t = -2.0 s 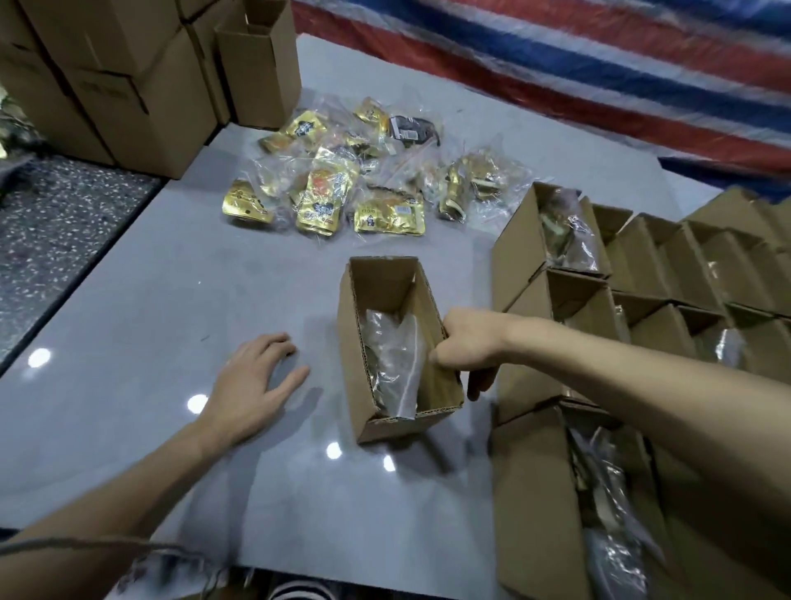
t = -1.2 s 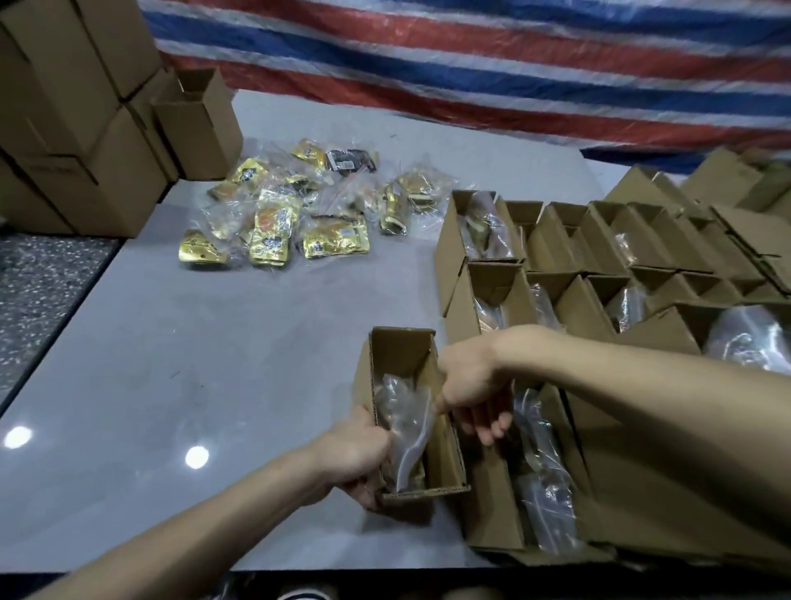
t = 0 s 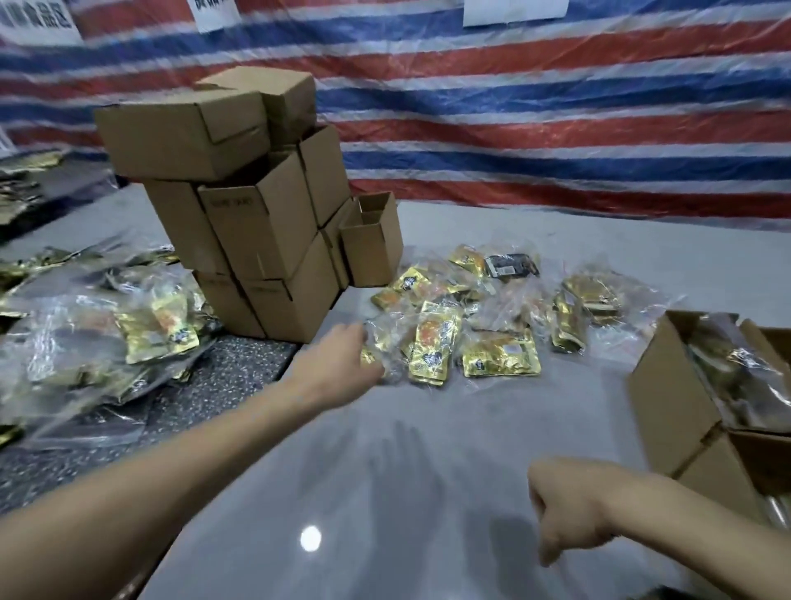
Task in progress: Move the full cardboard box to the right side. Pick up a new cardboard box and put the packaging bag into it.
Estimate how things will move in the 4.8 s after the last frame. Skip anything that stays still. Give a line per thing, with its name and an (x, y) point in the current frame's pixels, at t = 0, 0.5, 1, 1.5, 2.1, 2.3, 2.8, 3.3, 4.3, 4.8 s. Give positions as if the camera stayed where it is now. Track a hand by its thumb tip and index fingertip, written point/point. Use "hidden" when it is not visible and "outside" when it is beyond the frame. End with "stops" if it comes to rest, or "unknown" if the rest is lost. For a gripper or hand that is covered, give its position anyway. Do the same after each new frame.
open cardboard box: (260, 216) (267, 225) (273, 232) (278, 238) (464, 375) (478, 403) (473, 502) (467, 497) (467, 487) (466, 485)
clear zip bag of gold snack packets: (509, 309) (509, 309) (509, 309) (509, 309) (509, 309) (509, 309) (509, 309) (509, 309) (509, 309) (524, 334)

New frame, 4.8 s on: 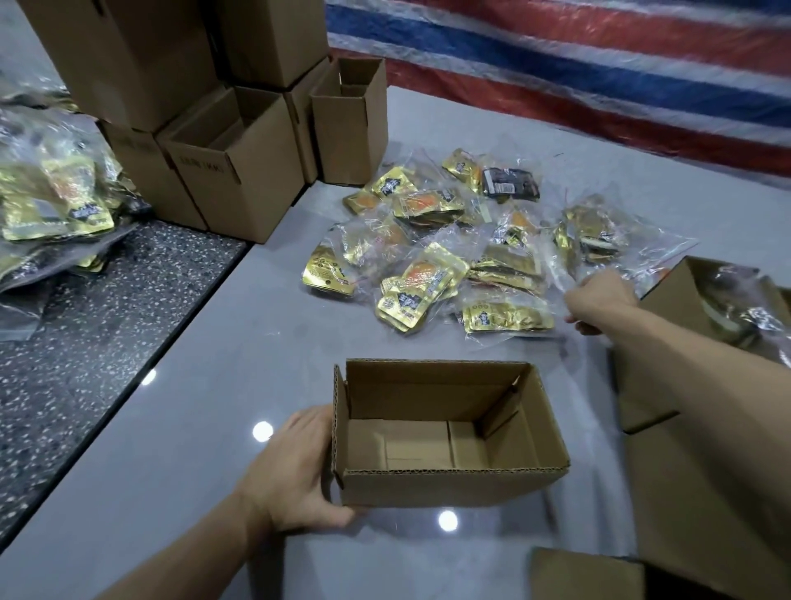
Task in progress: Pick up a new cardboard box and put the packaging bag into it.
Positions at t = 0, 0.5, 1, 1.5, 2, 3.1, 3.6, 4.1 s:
clear zip bag of gold snack packets: (513, 264) (518, 281) (541, 275) (523, 192) (439, 276) (437, 369) (444, 375) (441, 386)
left hand: (363, 503)/(357, 453) (363, 506)/(364, 441) (369, 505)/(367, 429) (367, 504)/(366, 406) (368, 500)/(363, 407) (366, 502)/(363, 413) stops
right hand: (580, 304)/(577, 310) (550, 246)/(564, 269) (609, 179)/(587, 237) (635, 56)/(574, 126) (528, 131)/(482, 218) (483, 293)/(466, 317) (488, 312)/(470, 325) (446, 356)/(465, 381)

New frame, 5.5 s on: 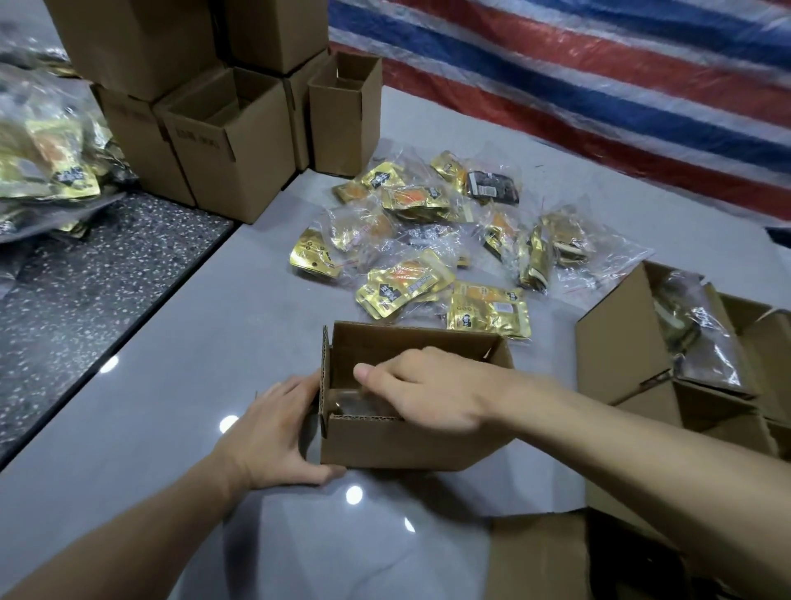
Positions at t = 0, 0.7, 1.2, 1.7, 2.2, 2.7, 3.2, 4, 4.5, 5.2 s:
clear zip bag of gold snack packets: (371, 403) (394, 397) stops
clear zip bag of gold snack packets: (488, 310) (487, 304) (524, 316) (526, 317) (510, 304) (516, 303) (511, 289) (534, 263) (594, 239) (482, 285)
right hand: (351, 365)/(366, 416) (456, 336)/(451, 304) (496, 348)/(495, 331) (505, 354)/(501, 347) (511, 308)/(511, 314) (531, 247)/(531, 254) (564, 230)/(551, 257) (611, 152)/(626, 147) outside/(615, 24) (545, 190)/(514, 184)

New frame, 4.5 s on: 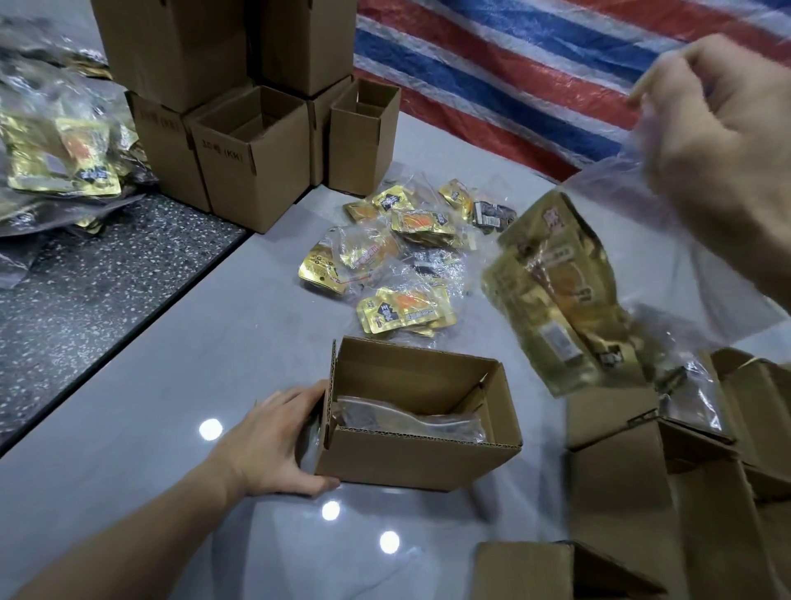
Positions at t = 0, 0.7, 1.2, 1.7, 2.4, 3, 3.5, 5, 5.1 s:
open cardboard box: (415, 416) (414, 417) (416, 419) (417, 416) (413, 419) (407, 415) (411, 414) (525, 411) (537, 414)
clear zip bag of gold snack packets: (593, 285) (492, 324) (438, 384) (416, 391) (415, 385) (379, 396) (373, 402) (552, 412) (552, 412)
left hand: (335, 485)/(337, 405) (334, 486)/(336, 408) (332, 486)/(336, 409) (335, 484)/(335, 410) (334, 482)/(342, 401) (334, 480)/(341, 395) (336, 480)/(345, 396) (506, 399)/(508, 391) (514, 398)/(513, 392)
right hand: (655, 54)/(623, 100) (556, 244)/(531, 239) (476, 341)/(442, 360) (443, 391)/(426, 388) (432, 362)/(425, 388) (399, 384)/(399, 381) (375, 381)/(382, 396) (591, 403)/(595, 425) (603, 405)/(608, 427)

